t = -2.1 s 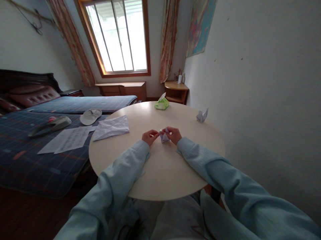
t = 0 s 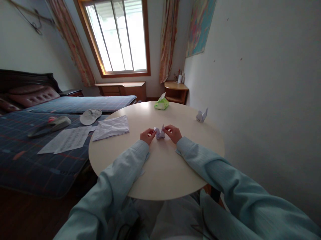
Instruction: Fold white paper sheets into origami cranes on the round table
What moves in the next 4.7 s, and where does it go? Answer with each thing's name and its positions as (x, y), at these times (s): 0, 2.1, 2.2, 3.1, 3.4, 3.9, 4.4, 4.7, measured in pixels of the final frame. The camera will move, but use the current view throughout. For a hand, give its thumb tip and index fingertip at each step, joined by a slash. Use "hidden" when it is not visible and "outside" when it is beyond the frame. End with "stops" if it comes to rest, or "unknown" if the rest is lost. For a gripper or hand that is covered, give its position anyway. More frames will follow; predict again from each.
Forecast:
right hand: (163, 130)/(163, 131) (162, 131)/(162, 132) (161, 131)/(161, 132) (162, 130)/(160, 132) (162, 129)/(160, 132) (160, 135)/(160, 131) (159, 139)/(160, 132) (159, 137)/(160, 133)

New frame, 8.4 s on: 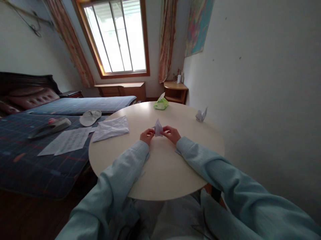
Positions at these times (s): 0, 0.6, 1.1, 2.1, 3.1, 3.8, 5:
white origami paper crane: (159, 129) (160, 130) (160, 131) (162, 134) (160, 131) (157, 129) (159, 133)

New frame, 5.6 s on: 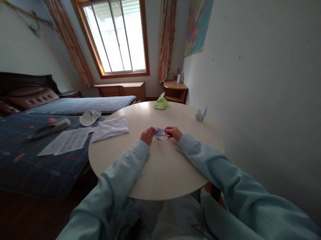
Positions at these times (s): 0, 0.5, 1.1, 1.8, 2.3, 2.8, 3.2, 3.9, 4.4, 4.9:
right hand: (165, 131)/(165, 131) (164, 134)/(166, 134) (164, 130)/(162, 133) (163, 130)/(161, 140) (163, 133)/(162, 133) (161, 134)/(161, 134) (160, 134)/(164, 133) (163, 134)/(163, 133) (164, 135)/(163, 137) (163, 135)/(162, 137)

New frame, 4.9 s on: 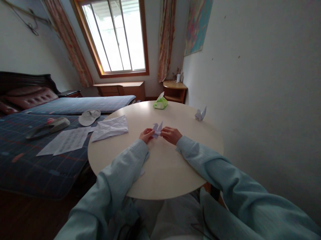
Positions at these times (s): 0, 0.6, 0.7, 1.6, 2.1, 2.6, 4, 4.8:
white origami paper crane: (157, 131) (158, 130) (158, 130) (157, 130) (159, 138) (157, 134) (160, 135) (160, 130)
left hand: (156, 131)/(153, 131) (155, 130)/(154, 130) (155, 131)/(154, 130) (154, 129)/(152, 130) (157, 134)/(155, 134) (154, 131)/(151, 131) (157, 137)/(157, 135) (157, 135)/(155, 137)
right hand: (162, 135)/(161, 137) (163, 131)/(162, 129) (163, 130)/(162, 131) (164, 128)/(164, 127) (161, 132)/(162, 133) (162, 130)/(164, 131) (161, 134)/(160, 133) (161, 136)/(159, 133)

